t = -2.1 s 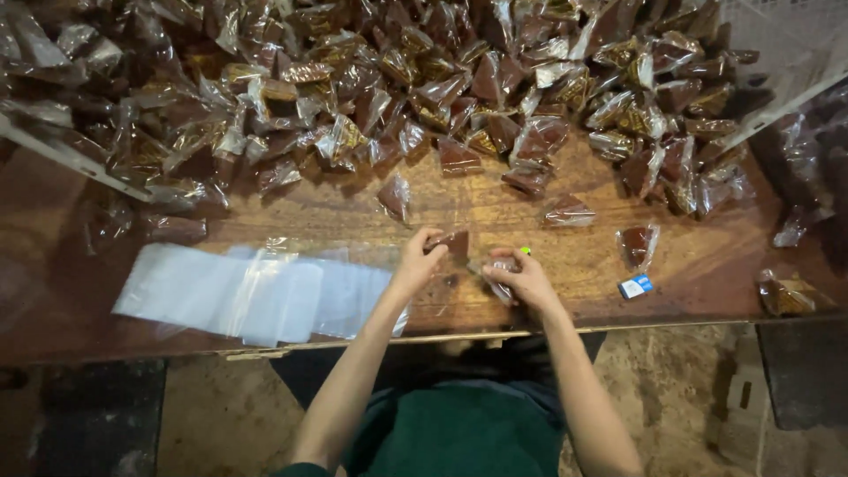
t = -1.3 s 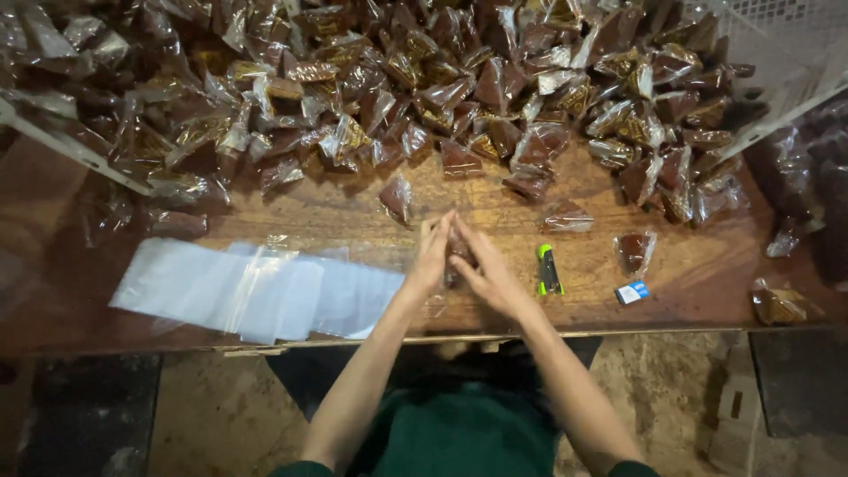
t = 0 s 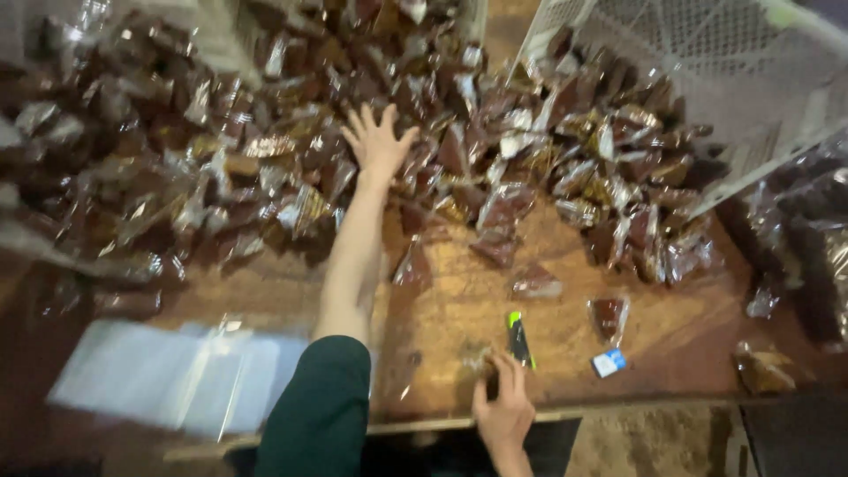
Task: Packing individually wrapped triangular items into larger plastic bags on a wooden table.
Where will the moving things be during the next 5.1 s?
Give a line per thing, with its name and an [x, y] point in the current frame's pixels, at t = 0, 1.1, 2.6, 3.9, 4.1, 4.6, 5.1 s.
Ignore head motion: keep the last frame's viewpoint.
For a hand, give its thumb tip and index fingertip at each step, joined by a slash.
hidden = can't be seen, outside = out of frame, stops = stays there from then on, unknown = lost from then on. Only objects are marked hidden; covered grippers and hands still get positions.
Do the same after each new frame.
clear plastic packing bag: hidden hidden hidden [360, 326] [366, 324] [343, 330] [345, 346]
pair of wrapped brown triangles: [477, 358] [405, 315] [346, 331] [463, 350] [486, 358] [472, 359] [480, 357]
left hand: [417, 127]/[392, 105] [378, 218]/[354, 195] [334, 332]/[335, 330] [433, 350]/[421, 325] [427, 338]/[416, 327] [416, 341]/[411, 342] [413, 354]/[400, 363]
right hand: [486, 379]/[488, 355] [397, 324]/[404, 311] [466, 257]/[457, 245] [457, 365]/[457, 312] [482, 388]/[499, 346] [469, 374]/[471, 334] [487, 392]/[491, 359]

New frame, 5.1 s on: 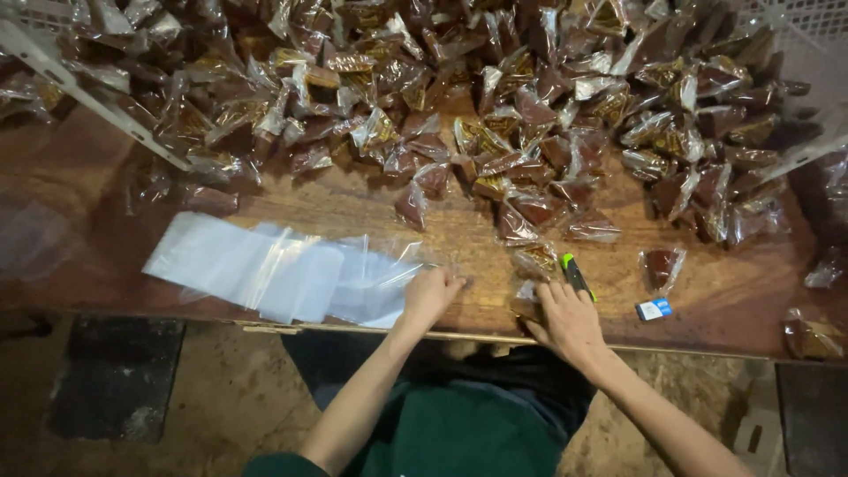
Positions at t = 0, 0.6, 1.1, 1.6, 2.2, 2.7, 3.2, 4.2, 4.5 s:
clear plastic packing bag: [404, 265] [401, 268] [401, 268] [401, 268] [417, 257] [401, 262] [397, 263] [381, 253] [379, 248]
pair of wrapped brown triangles: [527, 294] [502, 275] [492, 279] [525, 295] [531, 298] [527, 297] [465, 302] [440, 271] [439, 269]
left hand: [465, 283]/[450, 291] [479, 278]/[475, 267] [496, 294]/[491, 266] [484, 299]/[473, 276] [475, 287]/[467, 288] [466, 287]/[460, 284] [444, 289]/[446, 280] [440, 296]/[432, 297] [442, 296]/[433, 297]
right hand: [530, 328]/[539, 296] [524, 269]/[529, 260] [497, 286]/[518, 239] [519, 322]/[520, 286] [524, 323]/[519, 295] [522, 316]/[514, 289] [454, 317]/[449, 300] [447, 266]/[451, 263] [443, 281]/[446, 253]

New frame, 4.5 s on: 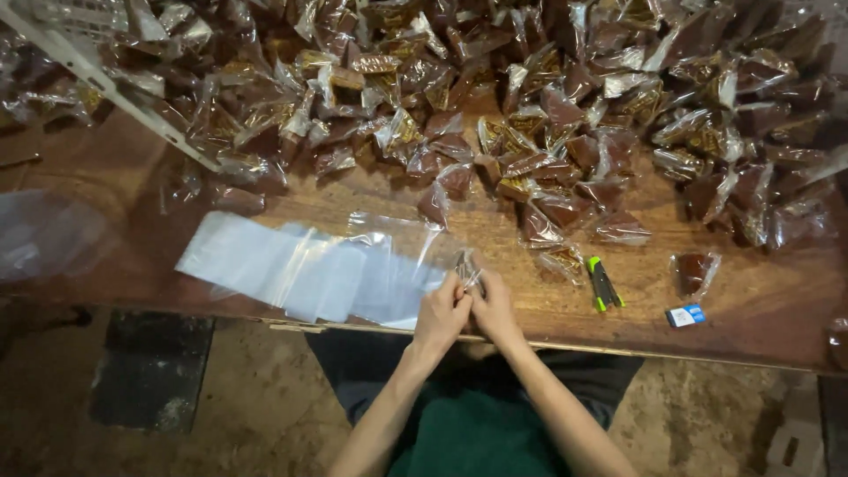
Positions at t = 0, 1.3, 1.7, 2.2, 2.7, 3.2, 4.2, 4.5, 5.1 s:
clear plastic packing bag: [404, 249] [394, 254] [389, 237] [387, 228] [387, 228] [387, 228] [396, 227] [391, 226] [405, 227]
pair of wrapped brown triangles: [464, 270] [439, 258] [424, 238] [427, 239] [430, 239] [430, 239] [424, 241] [421, 239] hidden
pair of wrapped brown triangles: hidden hidden hidden hidden [549, 269] [558, 270] [521, 291] [496, 267] [457, 259]
left hand: [466, 298]/[457, 299] [427, 240]/[426, 243] [429, 242]/[418, 226] [460, 182]/[459, 165] [552, 215]/[538, 202] [525, 219]/[500, 179] [473, 274]/[458, 234] [462, 269]/[465, 234] [464, 274]/[458, 233]
right hand: [467, 282]/[471, 255] [443, 278]/[452, 274] [428, 266]/[438, 250] [519, 302]/[525, 280] [544, 283]/[558, 264] [553, 285]/[570, 272] [518, 308]/[518, 277] [489, 287]/[494, 226] [453, 244]/[451, 252]

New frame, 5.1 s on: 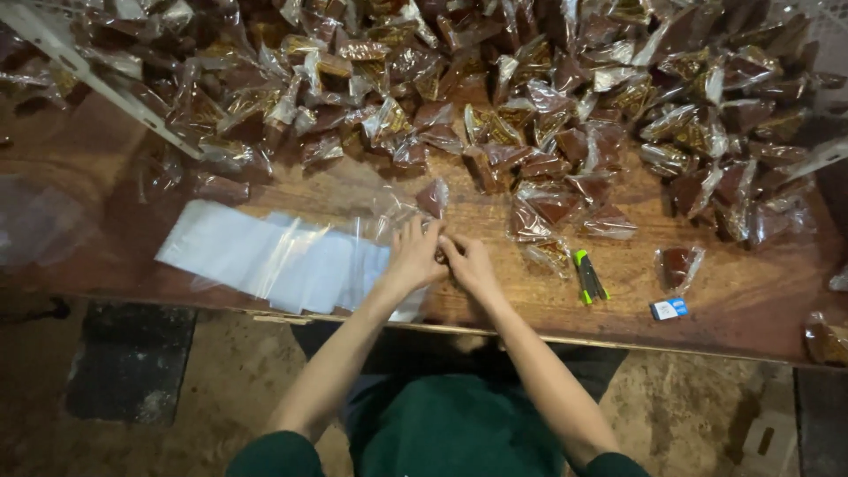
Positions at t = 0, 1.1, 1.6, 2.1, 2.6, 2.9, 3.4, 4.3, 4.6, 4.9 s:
clear plastic packing bag: [391, 219] [407, 247] [384, 243] [386, 216] stops
pair of wrapped brown triangles: [443, 252] [407, 263] [397, 245] [394, 233] [391, 220] stops
wrapped brown triangle: hidden hidden hidden hidden hidden [507, 262] [448, 258] [505, 300] [541, 286] [525, 275]
left hand: [450, 266]/[444, 226] [397, 289]/[393, 283] [406, 230]/[382, 217] [410, 208]/[387, 179] [475, 177]/[490, 151] [533, 237]/[515, 218] [461, 169]/[457, 142] outside/[683, 261] [547, 283]/[521, 202] [473, 227]/[471, 208]
right hand: [440, 236]/[437, 244] [422, 292]/[414, 239] [424, 273]/[415, 238] [440, 273]/[431, 252] [504, 302]/[491, 289] [535, 267]/[545, 250] [467, 287]/[465, 254] [491, 309]/[505, 293] [532, 304]/[551, 279] [530, 284]/[545, 245]

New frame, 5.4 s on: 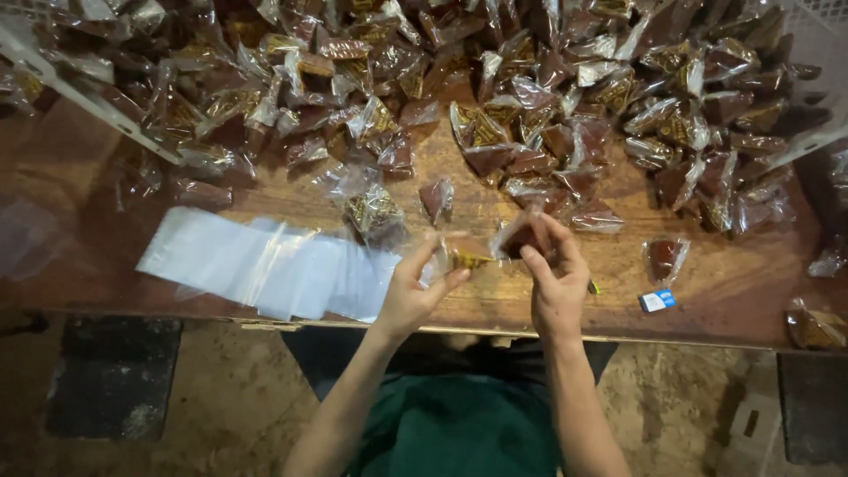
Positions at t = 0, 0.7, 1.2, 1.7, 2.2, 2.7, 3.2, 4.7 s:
wrapped brown triangle: [522, 238] [477, 273] [493, 278] [426, 276] [417, 271] [421, 263] [411, 249] hidden
wrapped brown and gold triangle: [457, 258] [473, 277] [488, 279] [423, 276] [414, 271] [418, 264] [407, 249] hidden
left hand: [478, 274]/[470, 251] [423, 291]/[400, 246] [419, 266]/[418, 250] [404, 272]/[404, 275] [406, 282]/[399, 287] [409, 280]/[402, 287] [421, 288]/[415, 294] [543, 170]/[527, 163]
right hand: [529, 248]/[545, 217] [478, 294]/[474, 255] [499, 307]/[493, 269] [416, 286]/[419, 256] [405, 286]/[404, 258] [431, 251]/[425, 257] [417, 258]/[413, 250] [531, 248]/[542, 237]

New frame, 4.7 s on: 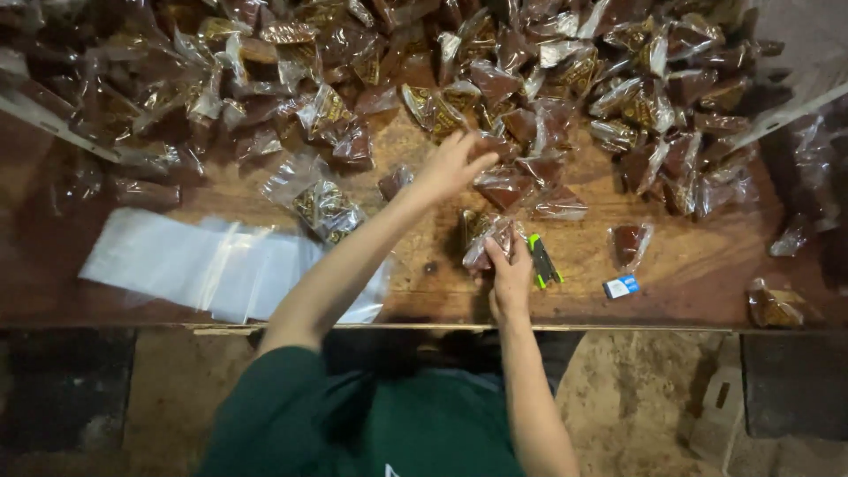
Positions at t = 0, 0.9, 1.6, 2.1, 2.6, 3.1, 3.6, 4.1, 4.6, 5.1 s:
clear plastic packing bag: [325, 209] [325, 209] [325, 214] [321, 216] [323, 211] [343, 213] [336, 229] [340, 211] stops
pair of wrapped brown triangles: [489, 246] [399, 244] [422, 252] [392, 283] [377, 261] [361, 256] [341, 252] [345, 225] [363, 223] [363, 223]
wrapped brown triangle: [504, 188] [504, 188] [504, 188] [504, 188] [504, 188] [504, 188] [504, 188] [504, 188] [505, 192] [446, 254]
left hand: [498, 158]/[484, 151] [379, 227]/[375, 235] [389, 283]/[377, 244] [380, 269]/[382, 255] [381, 275]/[373, 229] [363, 254]/[366, 237] [362, 309]/[369, 305] [379, 288]/[380, 250] [517, 211]/[509, 170] [453, 244]/[449, 243]
right hand: [487, 240]/[500, 228] [408, 247]/[433, 217] [423, 271]/[424, 235] [381, 295]/[395, 230] [386, 241]/[384, 258] [367, 295]/[382, 266] [367, 271]/[350, 224] [405, 284]/[393, 239] [502, 285]/[498, 279] [449, 259]/[457, 238]

